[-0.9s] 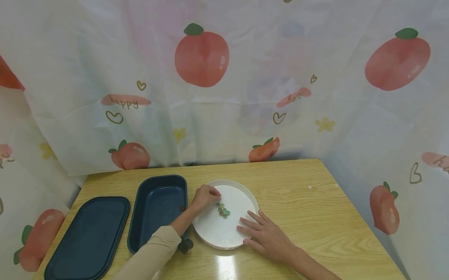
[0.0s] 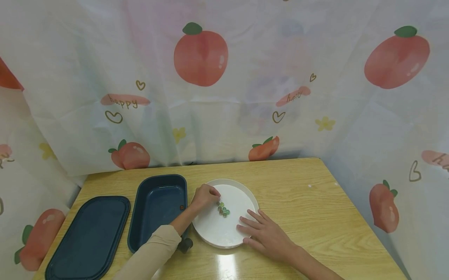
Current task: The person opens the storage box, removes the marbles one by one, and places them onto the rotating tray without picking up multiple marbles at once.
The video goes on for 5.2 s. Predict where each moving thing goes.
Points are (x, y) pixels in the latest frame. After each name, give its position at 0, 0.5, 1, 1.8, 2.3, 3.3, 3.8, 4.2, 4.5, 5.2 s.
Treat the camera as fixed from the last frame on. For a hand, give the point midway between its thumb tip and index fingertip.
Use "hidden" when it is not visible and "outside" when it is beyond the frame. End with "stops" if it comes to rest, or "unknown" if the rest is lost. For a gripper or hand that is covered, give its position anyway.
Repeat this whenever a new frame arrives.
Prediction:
dark amber glass marble: (182, 208) (182, 208) (182, 208) (182, 208) (182, 208) (182, 208) (181, 205) (182, 206) (182, 206) (182, 194)
left hand: (227, 197) (227, 193) (222, 184) (196, 184) (190, 192) (190, 200) (190, 204) (190, 206) (190, 205) (192, 193)

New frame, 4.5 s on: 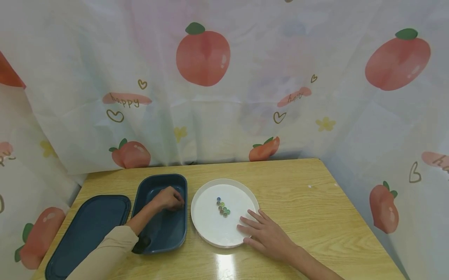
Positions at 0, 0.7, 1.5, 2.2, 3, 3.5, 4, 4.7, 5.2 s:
dark amber glass marble: (182, 205) (183, 194) (199, 188) (214, 191) (217, 193) (219, 195) (217, 198) stops
left hand: (191, 205) (192, 192) (207, 186) (223, 190) (225, 191) (227, 193) (225, 194) stops

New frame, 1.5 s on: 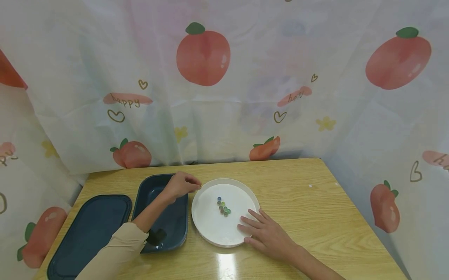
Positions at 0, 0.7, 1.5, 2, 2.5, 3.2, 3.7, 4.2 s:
dark amber glass marble: (200, 187) (215, 190) (218, 193) (220, 194) (217, 197) (217, 199) stops
left hand: (208, 186) (224, 189) (225, 191) (228, 193) (226, 194) stops

